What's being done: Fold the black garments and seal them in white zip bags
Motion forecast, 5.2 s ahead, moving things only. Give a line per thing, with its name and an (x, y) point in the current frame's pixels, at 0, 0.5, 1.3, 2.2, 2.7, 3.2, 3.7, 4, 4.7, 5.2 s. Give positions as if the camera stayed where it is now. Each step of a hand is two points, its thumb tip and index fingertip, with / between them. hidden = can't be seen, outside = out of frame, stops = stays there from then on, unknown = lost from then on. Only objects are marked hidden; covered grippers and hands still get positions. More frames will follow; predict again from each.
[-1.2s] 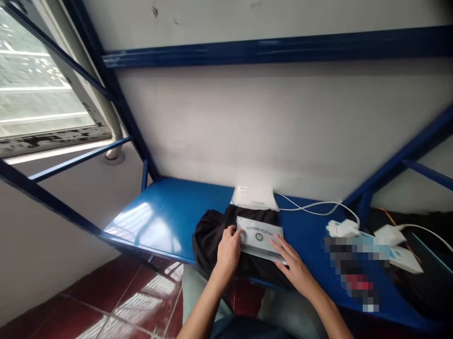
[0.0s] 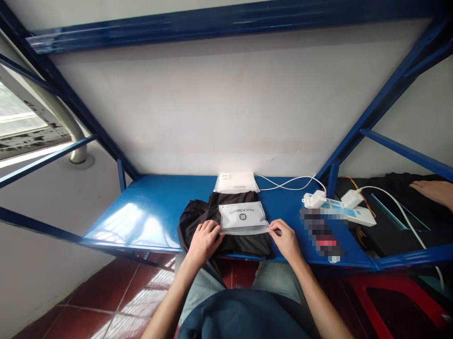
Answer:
white zip bag with logo: (243, 218) (239, 212) (236, 211) (236, 187) (234, 182) stops
left hand: (221, 234)/(220, 233) (230, 215)/(230, 218) (215, 209)/(216, 201) (217, 187)/(220, 178) (225, 185)/(225, 180) (235, 216)/(230, 213) (253, 218)/(250, 215) (254, 215)/(251, 212) (230, 215)/(224, 208) (202, 213)/(202, 204)
right hand: (268, 227)/(270, 233) (257, 229)/(246, 221) (249, 229)/(234, 219) (252, 184)/(252, 176) (243, 184)/(241, 180) (245, 230)/(247, 216) (268, 215)/(264, 211) (261, 220)/(260, 214) (259, 221)/(256, 215) (253, 223)/(254, 217)

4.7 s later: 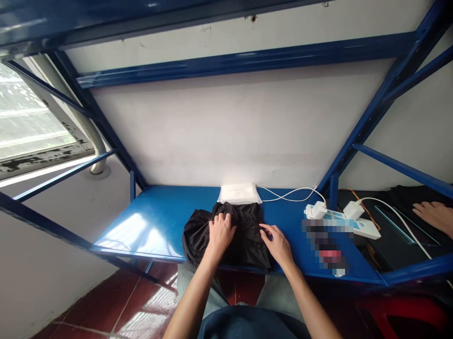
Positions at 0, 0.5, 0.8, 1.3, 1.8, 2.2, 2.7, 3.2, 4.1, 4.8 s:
black garment: (229, 237) (229, 238) (227, 237) (228, 240) (225, 238) (227, 237) (230, 240) (240, 244) (243, 247) (243, 247)
left hand: (234, 225)/(228, 218) (207, 222)/(206, 213) (207, 247)/(207, 244) (216, 213)/(218, 211) (226, 225)/(227, 215) (214, 227)/(210, 214) (213, 229)/(206, 217) (227, 236)/(219, 220) (188, 234)/(188, 223) unknown
right hand: (262, 232)/(259, 226) (256, 233)/(256, 228) (263, 242)/(263, 244) (259, 221)/(253, 218) (234, 226)/(235, 216) (227, 230)/(229, 217) (251, 230)/(252, 217) unknown

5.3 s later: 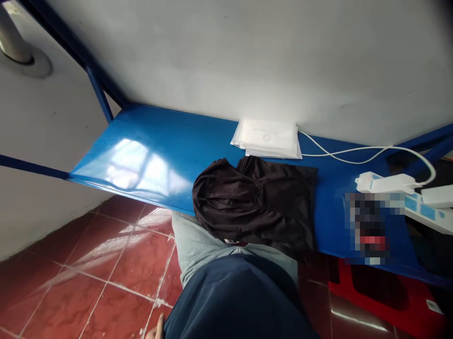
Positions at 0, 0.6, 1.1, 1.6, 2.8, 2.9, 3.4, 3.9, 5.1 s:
black garment: (256, 203) (256, 203) (258, 204) (258, 207) (260, 215) (258, 212) (259, 206) (258, 209) (253, 211)
left hand: outside/(172, 326) (151, 171)/(155, 180) (249, 164)/(251, 158) (251, 168)/(248, 162) (248, 220)/(263, 203) (252, 243)/(270, 216) (228, 235)/(248, 225) (213, 208)/(222, 205) (228, 203)/(237, 188)

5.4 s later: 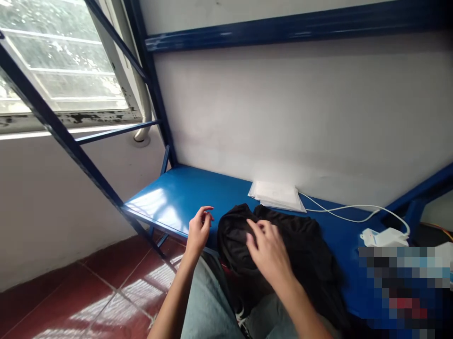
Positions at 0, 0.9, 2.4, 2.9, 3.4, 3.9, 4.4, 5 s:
white zip bag with logo: (277, 194) (277, 194) (277, 194) (277, 194) (277, 194) (277, 193) (278, 199) (262, 222)
left hand: (210, 214)/(214, 210) (283, 244)/(290, 228) (313, 255)/(318, 240) (281, 241)/(285, 228) (273, 231)/(272, 224) (259, 197)/(260, 196) (272, 211)/(279, 209) (266, 234)/(268, 232)
right hand: (252, 236)/(250, 222) (293, 250)/(289, 234) (322, 250)/(319, 249) (306, 241)/(305, 220) (311, 224)/(302, 219) (291, 207)/(288, 205) (311, 216)/(303, 215) (301, 252)/(304, 227)

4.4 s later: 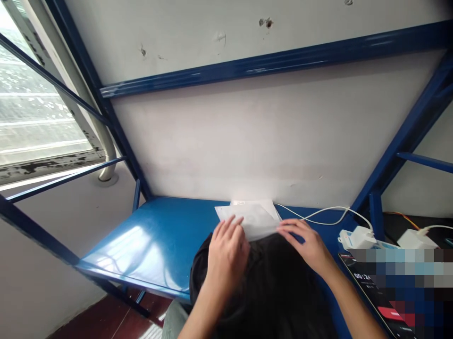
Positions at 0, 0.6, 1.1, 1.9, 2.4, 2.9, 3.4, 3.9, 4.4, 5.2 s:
white zip bag with logo: (249, 219) (239, 248) (235, 254) (232, 251) (235, 249) (241, 248) (241, 244) (241, 251) (243, 257) (253, 259)
black garment: (262, 287) (262, 287) (263, 296) (262, 296) (260, 296) (255, 298) stops
left hand: (241, 237)/(249, 233) (243, 264)/(247, 260) (249, 267)/(252, 256) (246, 267)/(252, 263) (249, 264)/(253, 260) (244, 285)/(245, 282) (246, 279)/(249, 281) (249, 287)/(254, 292) (252, 295)/(257, 299) (249, 295)/(255, 296)
right hand: (281, 233)/(276, 233) (282, 277)/(282, 245) (283, 278)/(283, 249) (275, 255)/(271, 238) (268, 268)/(256, 256) (261, 256)/(257, 241) (254, 265)/(256, 240) (250, 256)/(252, 239) (240, 252)/(238, 237) (260, 304)/(252, 298)

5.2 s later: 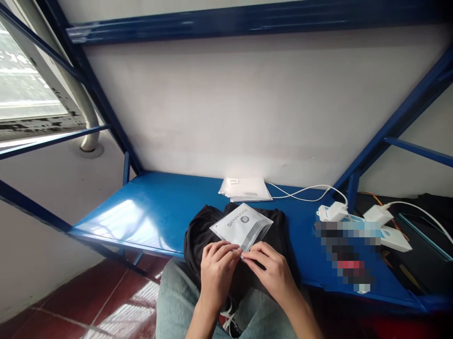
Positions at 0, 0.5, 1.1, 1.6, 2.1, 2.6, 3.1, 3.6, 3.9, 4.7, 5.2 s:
white zip bag with logo: (242, 225) (250, 231) (242, 238) (244, 240) (243, 242) (221, 218) (200, 188) stops
black garment: (241, 254) (241, 254) (241, 254) (241, 254) (241, 254) (241, 254) (241, 254) (241, 254) (241, 254) (248, 248) (245, 249)
left hand: (237, 252)/(242, 252) (228, 253)/(235, 253) (246, 234)/(244, 217) (245, 236)/(242, 219) (219, 240)/(218, 226) (194, 210)/(203, 203) (191, 191)/(194, 184) (196, 189)/(198, 181) (198, 193)/(203, 184) (239, 237)/(238, 223) (231, 209)/(231, 204)
right hand: (246, 258)/(239, 254) (270, 242)/(261, 240) (252, 232)/(249, 215) (250, 234)/(246, 220) (260, 236)/(265, 225) (231, 206)/(234, 198) (207, 190)/(205, 184) (196, 192)/(204, 183) (208, 192)/(212, 182) (267, 233)/(267, 217) (278, 216)/(281, 210)

